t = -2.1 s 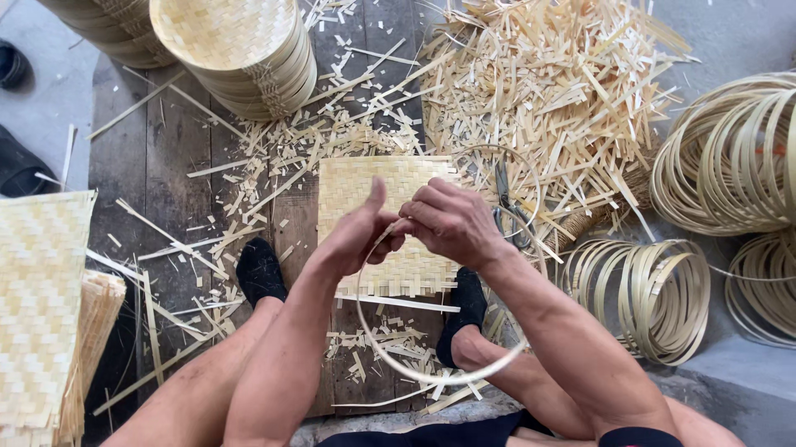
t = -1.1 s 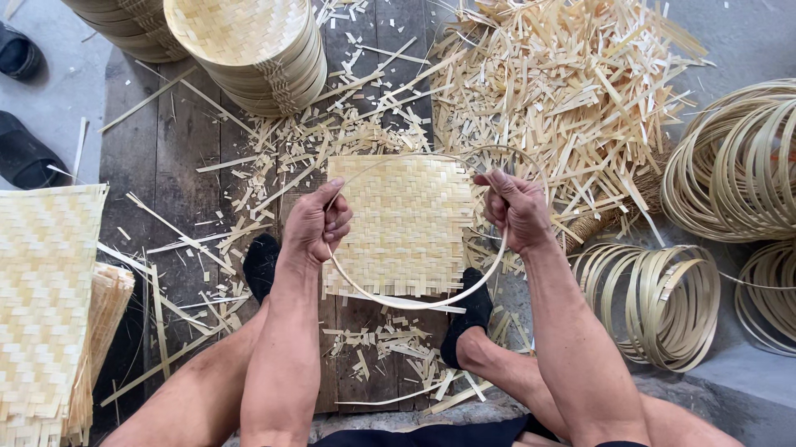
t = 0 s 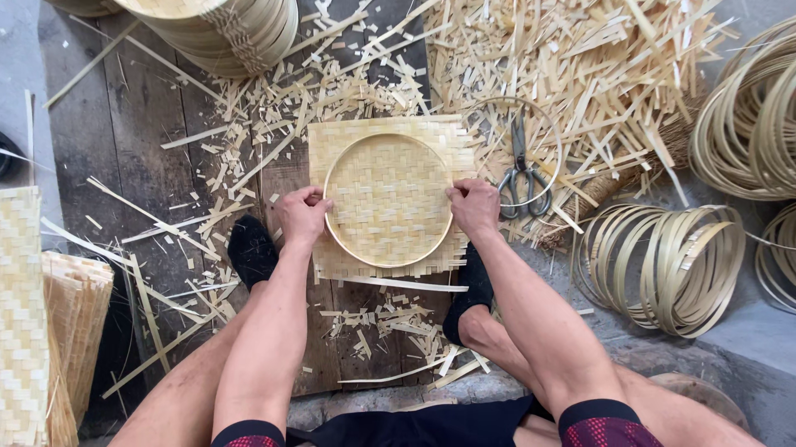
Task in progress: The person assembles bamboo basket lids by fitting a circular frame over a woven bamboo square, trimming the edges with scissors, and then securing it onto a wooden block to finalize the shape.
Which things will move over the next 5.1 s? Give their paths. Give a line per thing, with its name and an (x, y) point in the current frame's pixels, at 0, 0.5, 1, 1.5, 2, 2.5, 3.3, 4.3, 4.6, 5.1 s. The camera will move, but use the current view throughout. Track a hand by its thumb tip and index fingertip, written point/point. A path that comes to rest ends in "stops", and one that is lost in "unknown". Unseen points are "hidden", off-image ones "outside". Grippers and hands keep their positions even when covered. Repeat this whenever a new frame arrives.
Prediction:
bamboo hoop: (388, 200) (390, 194) (393, 199) (389, 194) (389, 184) (389, 188) (385, 197) (390, 201) (424, 142) (391, 184)
woven bamboo mat: (389, 199) (389, 199) (389, 199) (389, 199) (390, 178) (390, 186) (384, 202) (387, 204) (423, 139) (386, 185)
round wooden block: hidden hidden hidden hidden hidden hidden hidden hidden (427, 153) (389, 182)
bamboo hoop: (510, 151) (510, 151) (510, 151) (510, 151) (510, 151) (510, 151) (510, 151) (507, 159) (594, 143) (686, 216)
left hand: (328, 201)/(321, 189) (329, 197)/(320, 189) (330, 201)/(324, 197) (329, 199)/(323, 196) (370, 142)/(363, 123) (381, 139)/(380, 144) (382, 138)/(375, 157) (388, 170)/(367, 159) (407, 167)/(381, 152) (378, 210)/(355, 179)
right hand: (451, 188)/(458, 180) (452, 183)/(459, 180) (454, 186)/(460, 183) (452, 183)/(458, 181) (357, 247)/(362, 203) (353, 253)/(349, 216) (405, 128)/(408, 142) (488, 214)/(489, 208) (562, 181)/(563, 180) (541, 224)/(546, 215)

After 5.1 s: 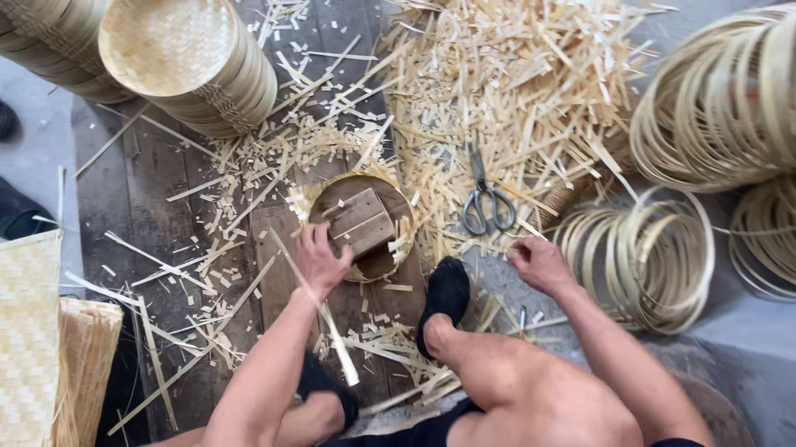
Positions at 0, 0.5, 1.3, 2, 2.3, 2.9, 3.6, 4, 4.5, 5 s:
bamboo hoop: (361, 227) (358, 229) (353, 229) (356, 234) (355, 234) (355, 238) stops
woven bamboo mat: (361, 227) (358, 240) (353, 237) (355, 243) (353, 243) (353, 246) stops
round wooden block: (361, 225) (361, 230) (354, 227) (357, 233) (356, 234) (357, 238) stops
metal scissors: (483, 194) (483, 219) (425, 224) (424, 223) (436, 227) (423, 219) (423, 223) (424, 221) (421, 219) (424, 226)
left hand: (352, 252)/(328, 225) (382, 267)/(357, 199) (392, 232)/(345, 199) (387, 258)/(362, 205) (380, 267)/(368, 210) (365, 279)/(378, 222) (383, 264)/(360, 211) (369, 280)/(374, 221) (386, 250)/(345, 209) (382, 266)/(364, 215)
right hand: (511, 254)/(517, 244) (480, 254)/(501, 237) (430, 242)/(450, 230) (424, 232)/(446, 225) (439, 232)/(454, 234) (428, 233)/(449, 217) (431, 229)/(448, 228) (433, 230)/(449, 226) (440, 225)/(450, 223) (439, 234)/(446, 230)

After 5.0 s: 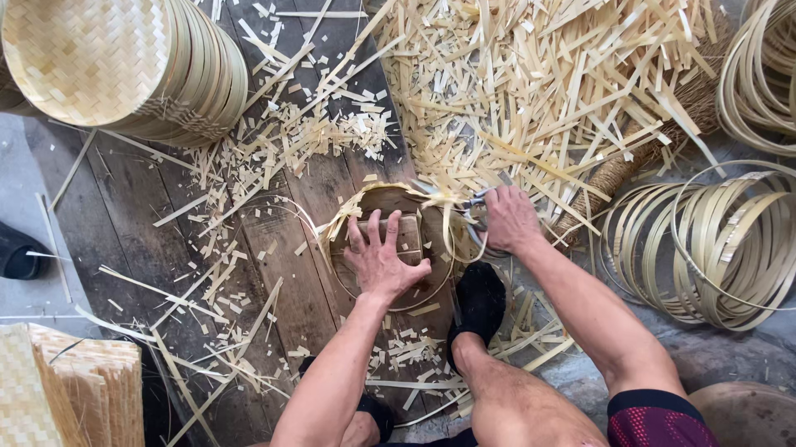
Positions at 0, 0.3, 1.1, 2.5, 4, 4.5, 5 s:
bamboo hoop: (391, 247) (391, 251) (382, 252) (382, 258) (387, 257) (389, 260) (399, 266)
round wooden block: (391, 245) (391, 248) (383, 252) (383, 258) (388, 259) (388, 259) (398, 266)
metal scissors: (469, 207) (470, 210) (448, 203) (451, 210) (519, 175) stops
left hand: (428, 269)/(398, 213) (422, 278)/(403, 219) (410, 277)/(401, 222) (396, 299)/(407, 232) (397, 196)/(389, 193) (335, 223)/(329, 225) (342, 257)/(337, 256)
right hand: (488, 212)/(495, 205) (489, 214)/(499, 205) (480, 199)/(486, 196) (476, 213)/(487, 215) (442, 240)/(446, 241) (529, 171)/(516, 176) (455, 256)/(454, 258)

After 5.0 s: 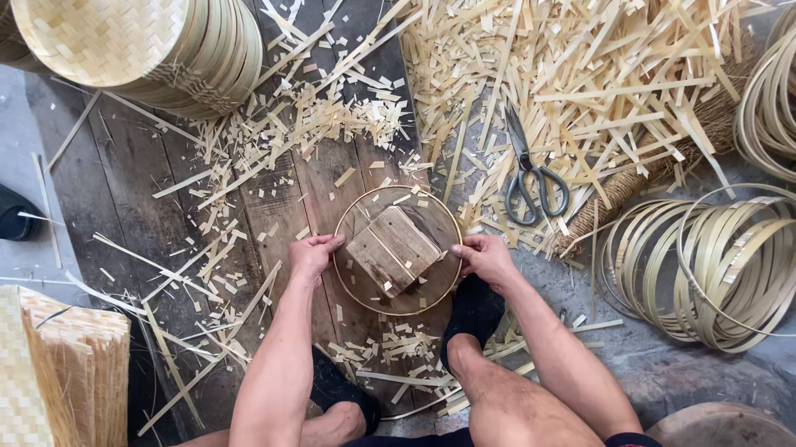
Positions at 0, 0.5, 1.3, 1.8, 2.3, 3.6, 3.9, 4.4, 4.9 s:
bamboo hoop: (398, 251) (397, 229) (405, 216) (406, 212) (415, 213) (379, 212) (387, 202) outside (67, 3)
woven bamboo mat: hidden hidden hidden hidden hidden (378, 214) (385, 204) outside (67, 3)
round wooden block: (397, 251) (395, 229) (420, 220) (422, 219) (429, 222) (383, 225) stops
left hand: (342, 237)/(336, 236) (374, 275)/(377, 273) (377, 236)/(362, 211) (397, 244)/(366, 208) (378, 236)/(382, 210) (365, 287)/(359, 259) (340, 256)/(356, 242) (140, 72)/(157, 56) (147, 89)/(138, 58)
right hand: (455, 245)/(453, 247) (450, 248)/(449, 257) (404, 252)/(465, 193) (404, 251)/(460, 191) (420, 257)/(459, 193) (466, 266)/(466, 257) (470, 267)/(469, 259) (471, 259)/(469, 253) (470, 254)/(469, 250)

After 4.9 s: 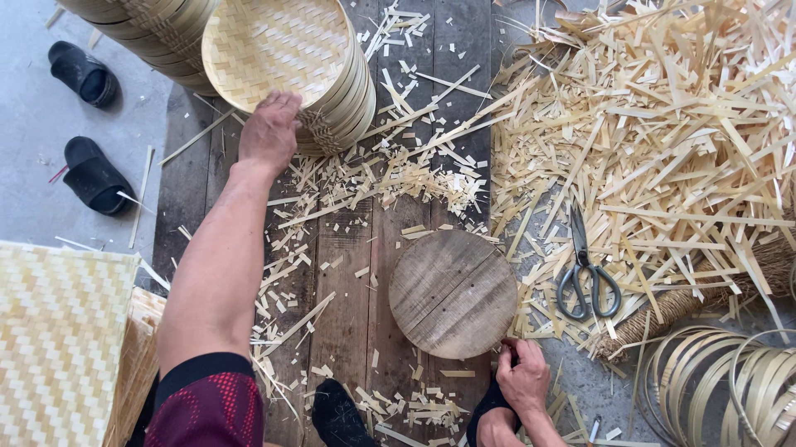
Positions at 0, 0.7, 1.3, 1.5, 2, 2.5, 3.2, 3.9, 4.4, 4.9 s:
bamboo hoop: (277, 50) (319, 29) stops
woven bamboo mat: (277, 50) (319, 29) stops
bamboo hoop: (769, 397) (769, 397) (769, 397) (769, 397) (769, 397) (769, 397) (769, 397) (769, 397) outside outside
woven bamboo mat: hidden hidden hidden hidden outside (441, 297) (437, 281) (446, 264) (451, 257) (476, 286)
pale woven bamboo mat: (60, 345) outside outside outside (146, 344) stops
left hand: (293, 121)/(298, 97) (66, 372)/(46, 359) outside (32, 438)/outside outside (389, 249)/(376, 235) (392, 292)/(368, 261) (431, 344)/(454, 297) (437, 334)/(454, 283) (480, 235)/(505, 227)
right hand: (506, 346)/(505, 342) (496, 325)/(505, 341) (474, 336)/(476, 346) (471, 330)/(474, 341) (478, 311)/(477, 311) (506, 307)/(512, 293) (488, 288)/(506, 281) (502, 280)/(526, 271) outside outside/(699, 446)

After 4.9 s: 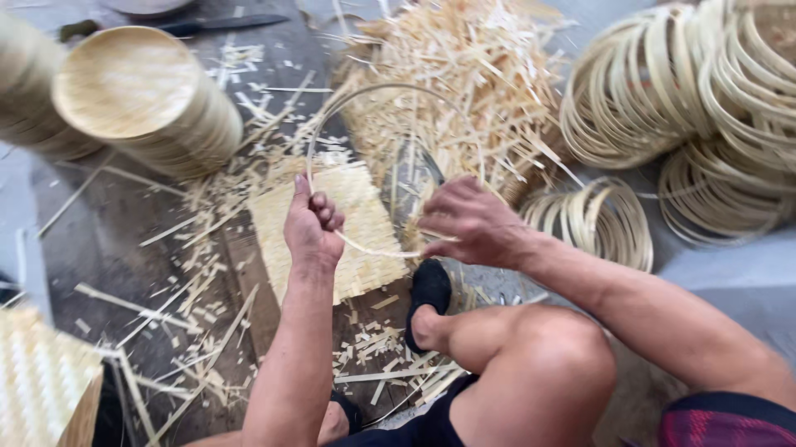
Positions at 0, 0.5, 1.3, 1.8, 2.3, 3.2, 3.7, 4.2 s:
bamboo hoop: (396, 170) (338, 202) (334, 190) (374, 256) (396, 299) (337, 212) (333, 235) (341, 252)
left hand: (292, 180)/(313, 174) (230, 229)/(251, 244) (223, 245)/(256, 250) (287, 243)/(305, 243) (263, 223)/(298, 270) (202, 218)/(216, 245) (221, 219)/(230, 242) (283, 269)/(274, 254)
right hand: (434, 238)/(431, 214) (394, 132)/(405, 168) (419, 138)/(404, 160) (301, 255)/(290, 232) (300, 262)/(295, 252) (401, 162)/(387, 183) (395, 171)/(394, 199) (380, 227)/(384, 217)

